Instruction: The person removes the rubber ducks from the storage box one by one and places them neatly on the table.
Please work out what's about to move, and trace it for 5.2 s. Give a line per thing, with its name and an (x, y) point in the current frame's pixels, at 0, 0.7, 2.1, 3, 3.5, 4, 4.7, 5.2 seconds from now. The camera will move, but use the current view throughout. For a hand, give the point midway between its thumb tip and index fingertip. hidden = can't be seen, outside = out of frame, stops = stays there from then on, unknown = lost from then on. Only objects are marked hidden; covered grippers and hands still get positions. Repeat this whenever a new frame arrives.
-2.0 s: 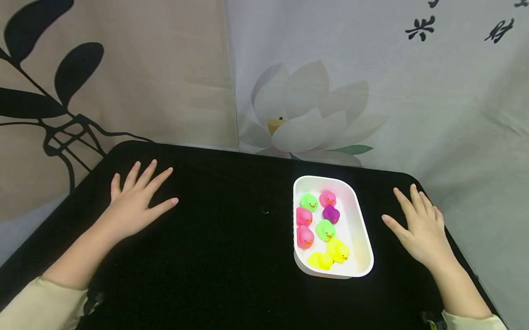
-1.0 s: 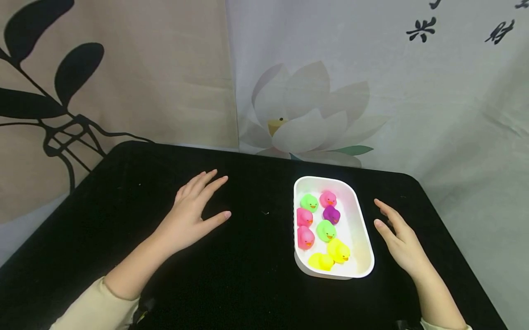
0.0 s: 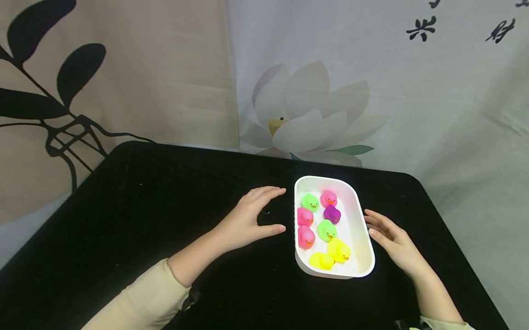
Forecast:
green rubber duck: (326, 231) (326, 231) (326, 231) (328, 231) (329, 230) (330, 226) (325, 219) (312, 209)
left hand: (280, 209) (302, 214) (329, 228) (328, 234) (329, 232) (331, 228) (324, 219) (310, 208)

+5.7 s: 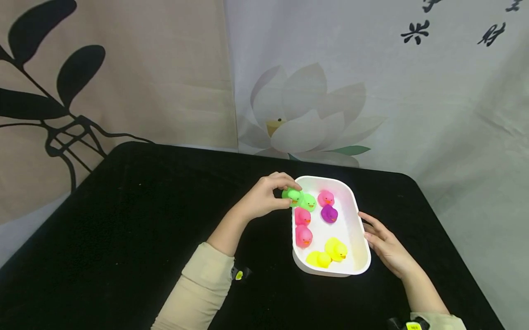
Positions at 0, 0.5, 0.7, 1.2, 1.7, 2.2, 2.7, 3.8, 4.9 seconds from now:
green rubber duck: (292, 197) (279, 194) (275, 196) (269, 200) (267, 202) stops
left hand: (292, 196) (276, 192) (272, 194) (266, 197) (264, 199) (263, 200) (270, 196) (299, 218) (305, 232)

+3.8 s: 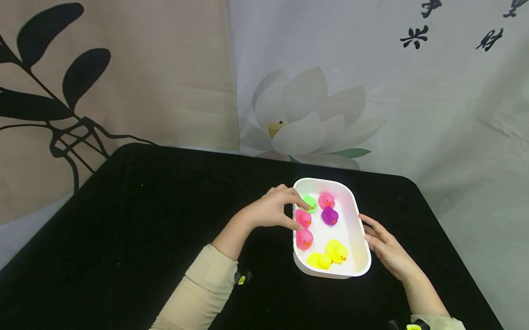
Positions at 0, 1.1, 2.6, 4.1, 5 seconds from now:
pink rubber duck: (304, 239) (304, 239) (307, 238) (302, 214) (275, 194)
left hand: (300, 219) (305, 233) (304, 234) (300, 214) (274, 194)

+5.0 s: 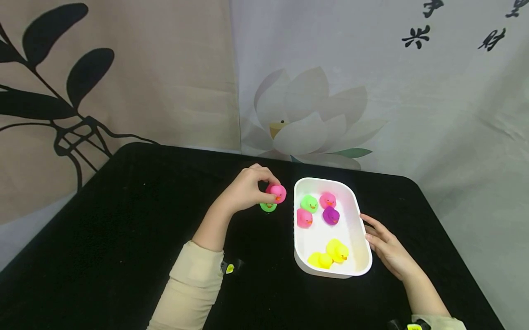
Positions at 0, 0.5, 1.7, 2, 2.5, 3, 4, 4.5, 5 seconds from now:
pink rubber duck: (276, 193) (264, 190) (250, 199) stops
left hand: (275, 194) (262, 189) (247, 195) (247, 197) (246, 200) (248, 195) (295, 206) (310, 225) (321, 242)

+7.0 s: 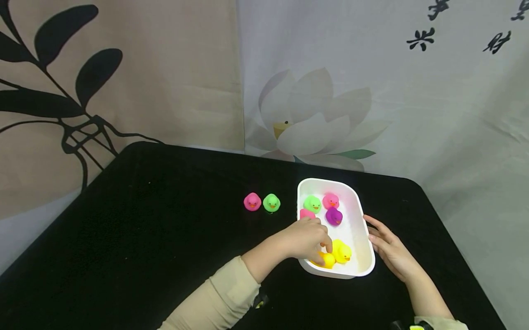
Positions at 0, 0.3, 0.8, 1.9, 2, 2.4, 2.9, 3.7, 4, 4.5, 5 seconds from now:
yellow rubber duck: (324, 260) (324, 259) (327, 257) (320, 239) (317, 235) (307, 221) (296, 209) (270, 193) (256, 195) (244, 196) (238, 195)
left hand: (323, 258) (323, 257) (326, 254) (317, 239) (316, 235) (306, 220) (294, 207) (267, 190) (254, 193) (242, 194) (235, 193)

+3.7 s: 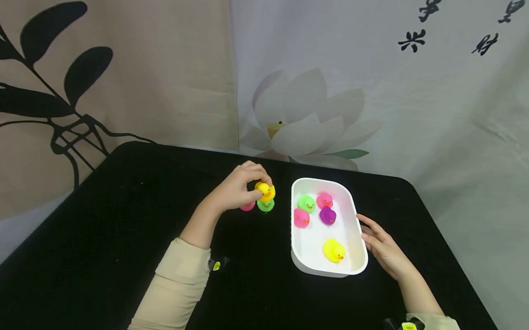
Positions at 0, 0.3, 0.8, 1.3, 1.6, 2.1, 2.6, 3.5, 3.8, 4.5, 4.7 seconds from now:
yellow rubber duck: (264, 192) (251, 194) (238, 195) (232, 194) (229, 196) (228, 197) (227, 198) (228, 199) (230, 197) (230, 197) hidden
left hand: (262, 189) (249, 192) (237, 194) (229, 193) (227, 193) (225, 194) (225, 196) (227, 195) (229, 191) (250, 194) (258, 197)

